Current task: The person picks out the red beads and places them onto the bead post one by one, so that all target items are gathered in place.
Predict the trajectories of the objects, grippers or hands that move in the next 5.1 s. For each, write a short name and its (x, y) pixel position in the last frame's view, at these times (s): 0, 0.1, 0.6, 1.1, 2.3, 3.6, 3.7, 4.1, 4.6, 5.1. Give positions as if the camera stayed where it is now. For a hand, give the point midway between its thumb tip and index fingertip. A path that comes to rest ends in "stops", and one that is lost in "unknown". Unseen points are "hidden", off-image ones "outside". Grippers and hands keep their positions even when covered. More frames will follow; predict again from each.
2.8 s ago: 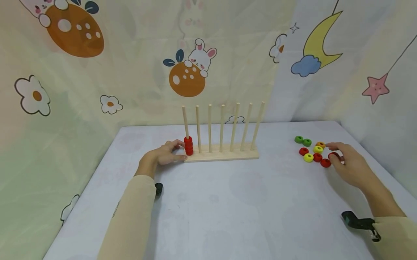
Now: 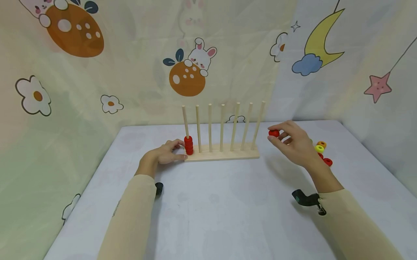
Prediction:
red wooden bead: (274, 134) (272, 134) (254, 133) (243, 130) (213, 121) (185, 105) (184, 105) (183, 106) (188, 135) (188, 135)
right hand: (272, 135) (269, 135) (251, 136) (240, 132) (209, 123) (183, 105) (182, 105) (180, 104) (184, 108) (193, 125)

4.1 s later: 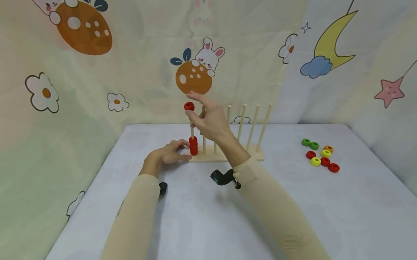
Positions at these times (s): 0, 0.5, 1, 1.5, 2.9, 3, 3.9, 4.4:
red wooden bead: (189, 106) (193, 135) stops
right hand: (187, 104) (191, 109) (200, 126) (208, 136) (243, 146) (246, 146) (272, 153) (285, 155)

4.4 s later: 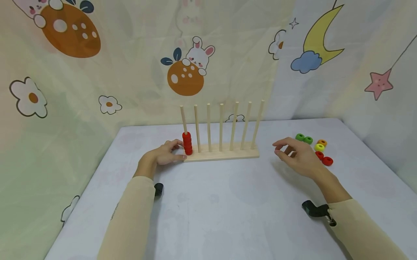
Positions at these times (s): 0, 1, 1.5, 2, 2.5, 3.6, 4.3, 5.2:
red wooden bead: (328, 161) (328, 161) (328, 161) (326, 163) (324, 162) (310, 152) (289, 144) (271, 140)
right hand: (278, 151) (309, 154) (318, 159) (322, 164) (326, 160) (310, 155) (290, 145) (273, 141)

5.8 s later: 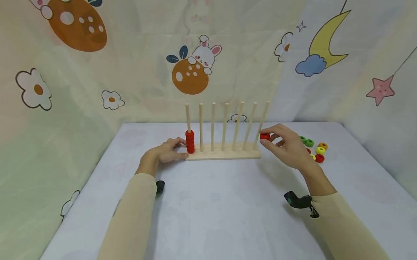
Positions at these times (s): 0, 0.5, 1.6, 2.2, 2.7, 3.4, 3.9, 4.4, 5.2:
red wooden bead: (265, 136) (255, 131) (228, 126) (212, 121) (199, 115) (187, 105) (186, 114) (189, 129) (189, 129)
right hand: (264, 138) (252, 134) (225, 128) (212, 123) (199, 117) (186, 106) (185, 102) (187, 106) (202, 118)

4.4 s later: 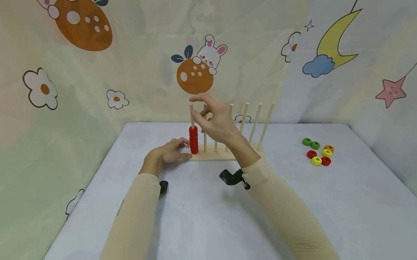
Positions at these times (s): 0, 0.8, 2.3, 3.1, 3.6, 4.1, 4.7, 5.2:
right hand: (191, 106) (207, 119) (253, 143) (284, 146) (298, 149) (309, 155) (322, 157) (324, 162)

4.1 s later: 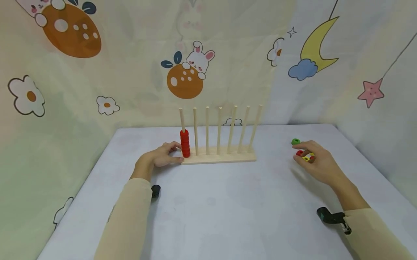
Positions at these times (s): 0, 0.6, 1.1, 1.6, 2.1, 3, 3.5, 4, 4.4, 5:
red wooden bead: (313, 160) (313, 160) (312, 160) (313, 164) (315, 160) (302, 151) (291, 149) (277, 144) (268, 143) (251, 140)
right hand: (296, 154) (309, 157) (312, 162) (315, 166) (315, 162) (300, 154) (293, 150) (276, 145) (268, 144) (252, 142)

